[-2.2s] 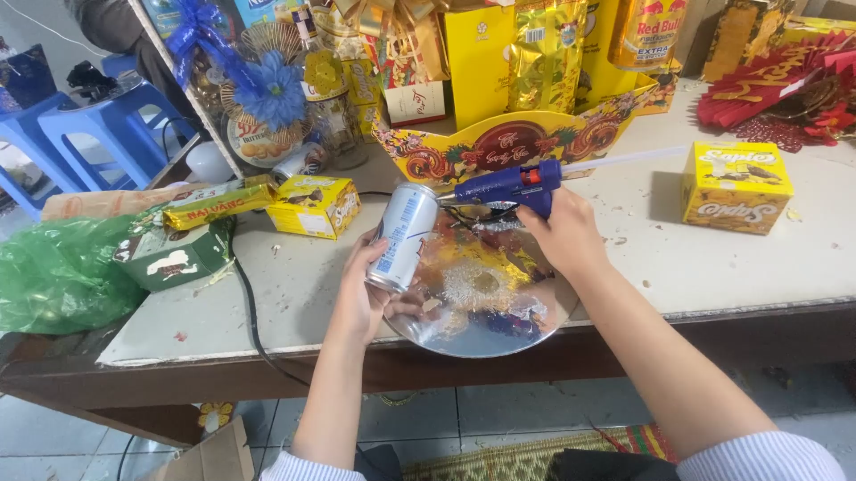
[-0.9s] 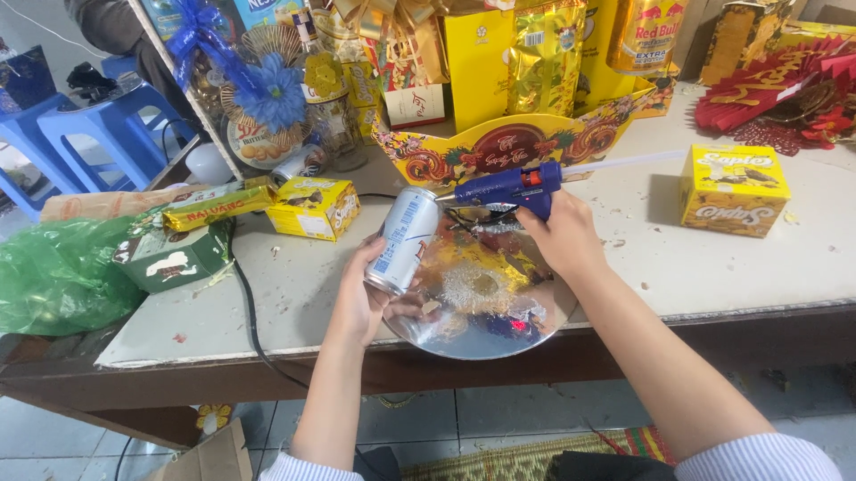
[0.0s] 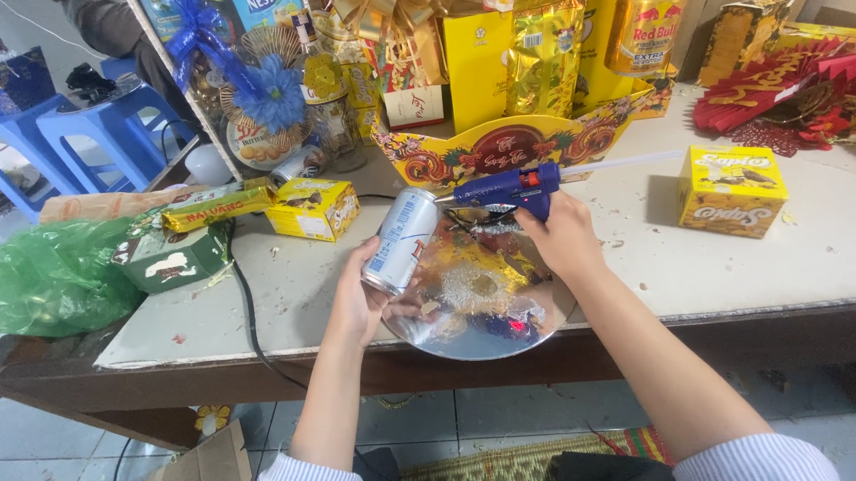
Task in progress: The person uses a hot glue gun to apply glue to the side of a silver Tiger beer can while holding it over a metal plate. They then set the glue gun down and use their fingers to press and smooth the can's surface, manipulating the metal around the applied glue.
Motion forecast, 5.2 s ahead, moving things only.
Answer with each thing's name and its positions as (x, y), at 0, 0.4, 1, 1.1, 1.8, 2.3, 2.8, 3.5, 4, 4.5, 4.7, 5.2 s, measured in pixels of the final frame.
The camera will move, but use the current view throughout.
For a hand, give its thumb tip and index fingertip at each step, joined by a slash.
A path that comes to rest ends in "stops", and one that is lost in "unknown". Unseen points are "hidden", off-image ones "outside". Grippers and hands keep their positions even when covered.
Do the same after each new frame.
right hand: (523, 211)/(535, 204) (520, 212)/(534, 207) (505, 204)/(528, 201) (502, 207)/(526, 200) (512, 207)/(532, 203) (523, 208)/(533, 204) (524, 212)/(534, 201) (524, 212)/(535, 198) (526, 213)/(537, 200) (521, 213)/(533, 200) (520, 212)/(533, 200) (518, 204)/(532, 201)

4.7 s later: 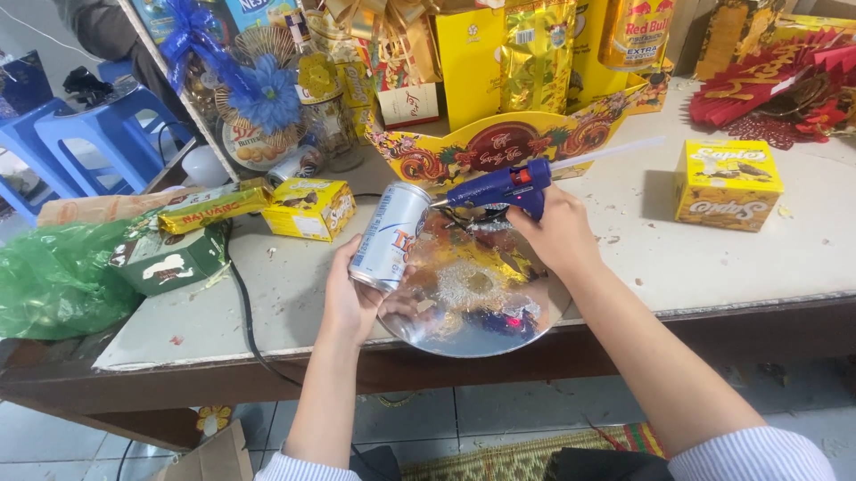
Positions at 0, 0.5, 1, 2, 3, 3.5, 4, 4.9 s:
left hand: (358, 237)/(381, 240) (366, 238)/(384, 241) (356, 231)/(383, 242) (376, 238)/(389, 244) (371, 238)/(392, 244) (367, 238)/(390, 245) (365, 236)/(387, 243) (376, 234)/(390, 244)

